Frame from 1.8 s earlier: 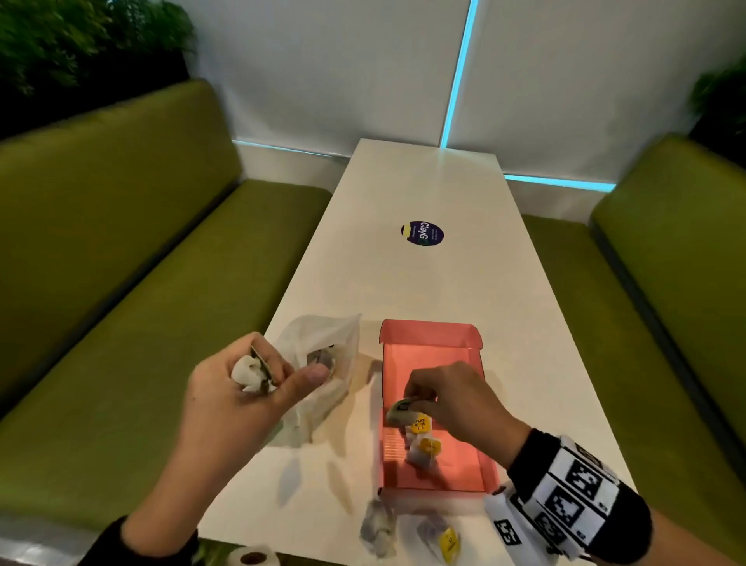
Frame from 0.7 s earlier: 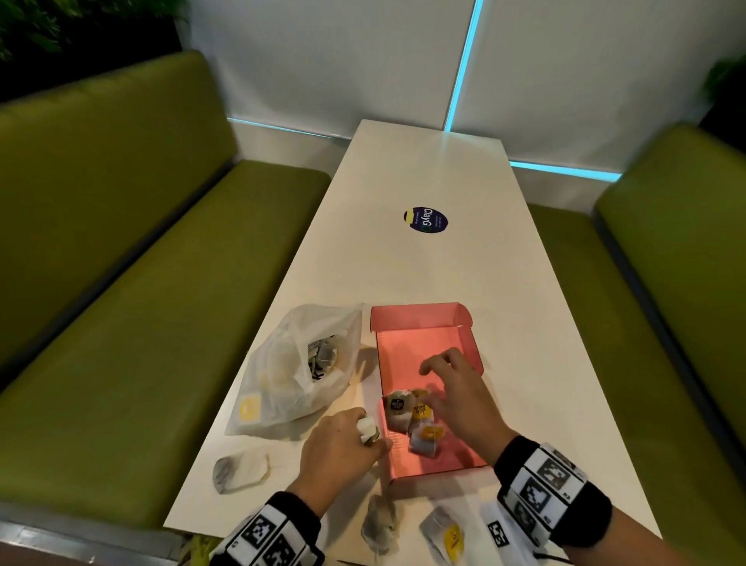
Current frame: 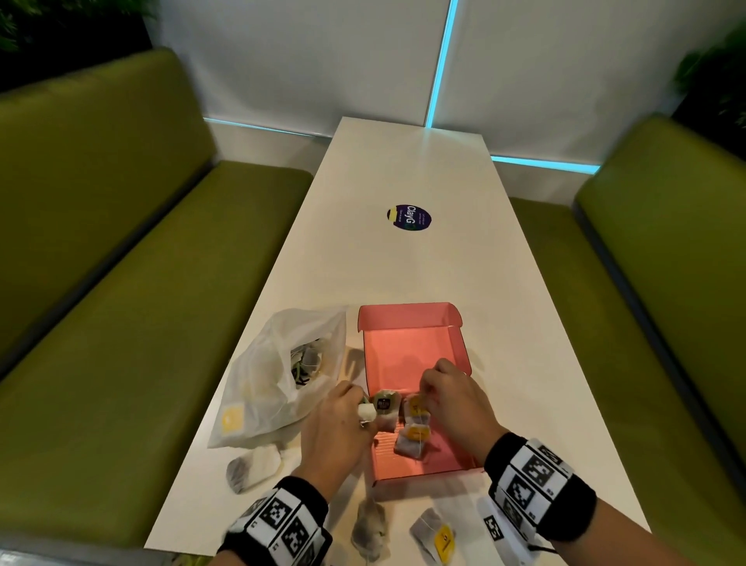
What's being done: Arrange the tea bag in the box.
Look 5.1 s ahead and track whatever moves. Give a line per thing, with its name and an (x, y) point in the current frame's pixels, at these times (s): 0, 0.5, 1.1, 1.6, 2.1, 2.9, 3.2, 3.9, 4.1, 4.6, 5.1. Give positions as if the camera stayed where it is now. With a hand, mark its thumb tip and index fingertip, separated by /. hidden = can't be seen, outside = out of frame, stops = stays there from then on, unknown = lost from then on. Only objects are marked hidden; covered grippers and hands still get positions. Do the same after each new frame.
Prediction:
yellow-tagged tea bag: (434, 537) (434, 537) (434, 537) (435, 533) (424, 451) (426, 459) (420, 458) (427, 437) (429, 444) (426, 433) (423, 428)
bunch of crumpled tea bags: (366, 412) (363, 413) (337, 430) (343, 433) (386, 455) (380, 448) (379, 448) (380, 449) (386, 452) (412, 451) (413, 456)
left hand: (388, 416)/(366, 408) (379, 413)/(367, 402) (385, 429)/(337, 442) (377, 422)/(344, 448) (429, 477)/(429, 454) (402, 454)/(396, 428) (398, 459)/(391, 429) (401, 464)/(390, 427) (401, 452)/(391, 431) (394, 451)/(393, 439) (392, 450)/(395, 443)
right hand: (425, 393)/(420, 387) (393, 391)/(387, 385) (437, 534)/(456, 518) (438, 535)/(451, 533) (417, 461)/(414, 449) (442, 452)/(434, 449) (423, 443)/(413, 434) (426, 419)/(422, 407) (433, 440)/(434, 413) (423, 448)/(431, 436) (407, 439)/(426, 434)

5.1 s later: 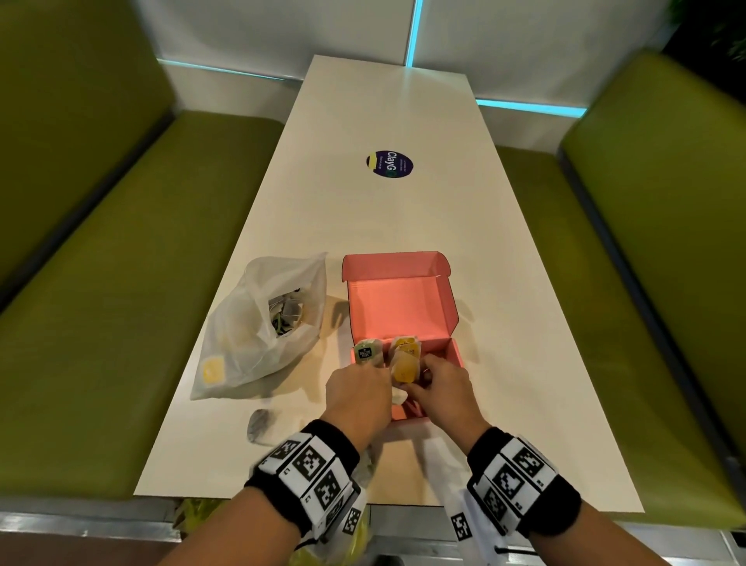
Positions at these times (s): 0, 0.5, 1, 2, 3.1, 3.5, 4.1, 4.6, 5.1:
yellow-tagged tea bag: (406, 365) (406, 376) (404, 371) (402, 393) stops
green-tagged tea bag: (358, 464) (358, 464) (358, 464) (358, 464) (388, 357) (378, 342) (369, 339) (394, 371) (392, 375)
bunch of crumpled tea bags: (397, 396) (396, 396) (396, 394) (327, 377) (327, 341) (322, 329) (313, 326) (341, 342) (345, 344)
left hand: (376, 391)/(379, 384) (374, 392)/(379, 384) (373, 396)/(375, 385) (349, 376)/(334, 376) (380, 335)/(385, 345) (365, 313)/(374, 345) (354, 305)/(364, 337) (385, 338)/(372, 372) (379, 344)/(370, 374)
right hand: (391, 380)/(410, 375) (414, 398)/(428, 385) (399, 381)/(425, 357) (389, 456)/(365, 439) (398, 330)/(405, 333) (376, 366)/(403, 337) (439, 319)/(421, 325) (426, 313)/(409, 299) (403, 337)/(414, 320)

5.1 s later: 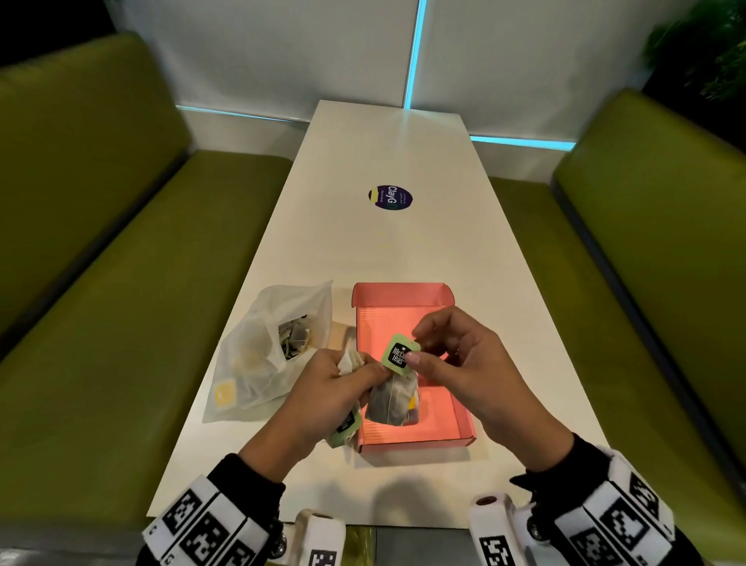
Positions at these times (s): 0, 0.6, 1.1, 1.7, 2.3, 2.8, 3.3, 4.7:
green-tagged tea bag: (393, 391) (391, 392) (391, 395) (389, 384) (397, 368) (401, 368) (405, 353) (405, 357)
left hand: (381, 364)/(373, 391) (374, 360)/(362, 395) (384, 350)/(376, 393) (390, 362)/(380, 380) (381, 357)/(385, 379) (388, 359)/(391, 369) (405, 370)/(397, 376) (395, 369)/(403, 370)
right hand: (403, 357)/(412, 340) (404, 352)/(411, 357) (390, 367)/(399, 347) (399, 363)/(399, 377) (394, 369)/(401, 369) (403, 361)/(406, 370) (403, 351)/(401, 358) (403, 350)/(403, 364)

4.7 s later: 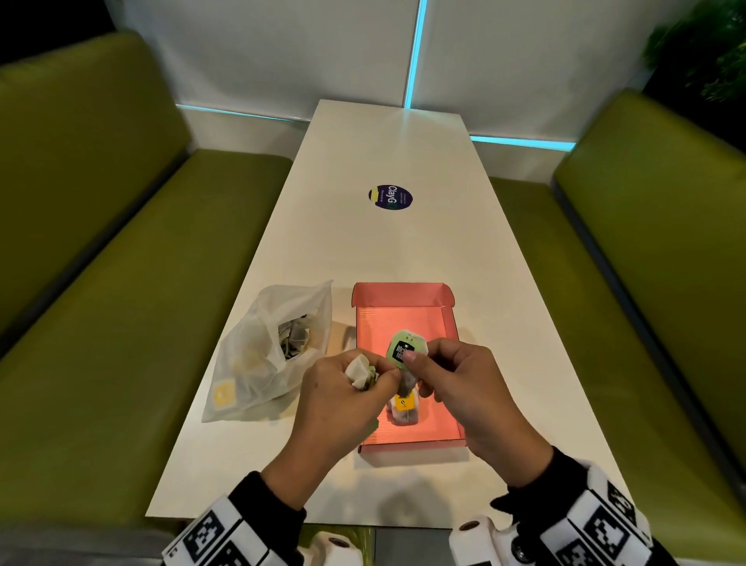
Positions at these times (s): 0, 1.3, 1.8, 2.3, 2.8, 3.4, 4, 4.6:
green-tagged tea bag: (406, 358) (393, 385) (381, 409) (371, 393) (372, 391) (372, 394) stops
bunch of crumpled tea bags: (360, 372) (348, 389) (354, 413) (353, 421) (319, 388) (345, 382) (333, 399) (335, 374)
green-tagged tea bag: hidden hidden hidden hidden hidden (364, 390) (372, 365) (382, 378)
left hand: (396, 370)/(404, 371) (391, 396)/(384, 393) (373, 422)/(355, 423) (367, 431)/(353, 429) (344, 362)/(344, 387) (336, 331)/(366, 354) (347, 344)/(354, 369) (375, 365)/(380, 367)
right hand: (404, 351)/(404, 365) (402, 371)/(402, 371) (381, 396)/(378, 391) (371, 368)/(368, 366) (381, 374)/(385, 372) (353, 412)/(356, 381) (390, 350)/(388, 355) (401, 352)/(400, 357)

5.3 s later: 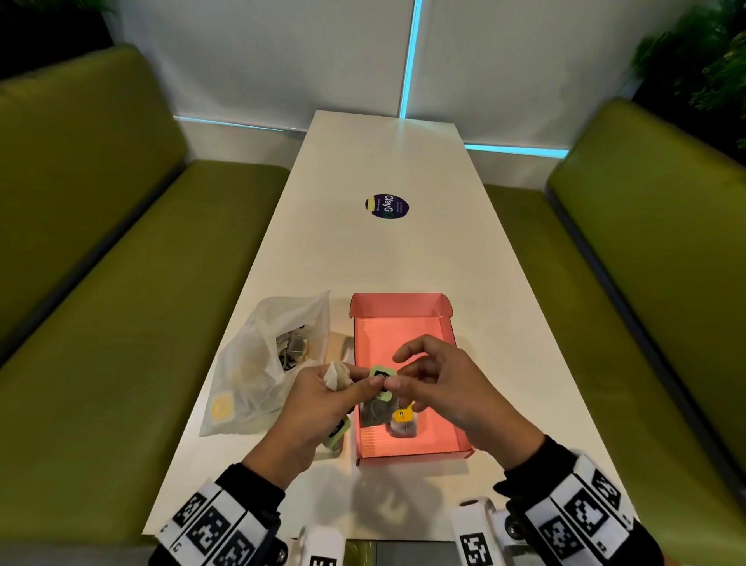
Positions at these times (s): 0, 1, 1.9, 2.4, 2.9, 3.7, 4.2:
bunch of crumpled tea bags: (337, 377) (331, 372) (325, 369) (313, 364) (295, 362) (346, 390) (365, 410)
green-tagged tea bag: (378, 398) (382, 384) (372, 371) (366, 370) (348, 363) (396, 392) (405, 401)
left hand: (381, 379)/(379, 380) (375, 370)/(379, 367) (374, 372)/(369, 361) (352, 350)/(358, 349) (334, 338)/(337, 343) (387, 375)/(392, 380) (416, 402)/(410, 394)
right hand: (383, 383)/(392, 366) (405, 410)/(399, 405) (407, 371)/(405, 356) (394, 387)/(404, 386) (400, 469)/(401, 461) (407, 336)/(402, 327) (408, 388)/(394, 382)

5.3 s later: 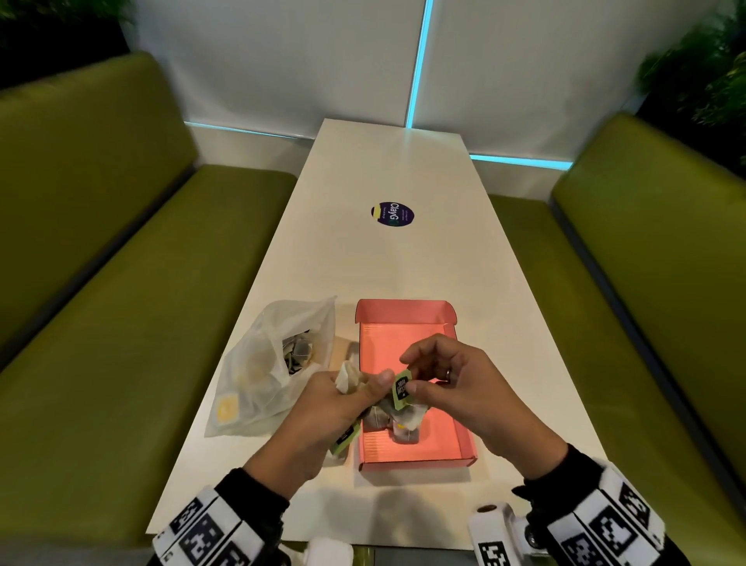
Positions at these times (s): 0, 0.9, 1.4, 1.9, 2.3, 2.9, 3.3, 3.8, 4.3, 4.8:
bunch of crumpled tea bags: (347, 378) (334, 379) (335, 375) (336, 379) (346, 399) (351, 393) (349, 394) (339, 392) (338, 383) (331, 378)
green-tagged tea bag: (403, 403) (394, 387) (388, 385) (394, 388) (400, 395) (400, 403) (399, 402) (403, 393) (396, 388) (396, 375)
left hand: (389, 367)/(392, 397) (372, 369)/(381, 369) (374, 364)/(375, 367) (370, 362)/(367, 371) (379, 392)/(391, 387) (384, 396)/(387, 405) (379, 391)/(384, 400) (385, 384)/(374, 372) (377, 374)/(380, 391) (371, 364)/(374, 379)
right hand: (404, 391)/(400, 366) (402, 389)/(399, 369) (398, 386)/(399, 384) (399, 384)/(406, 356) (398, 391)/(404, 360) (405, 395)/(401, 385) (404, 392)/(393, 387) (404, 391)/(396, 376) (404, 385)/(407, 366) (415, 366)/(414, 370)

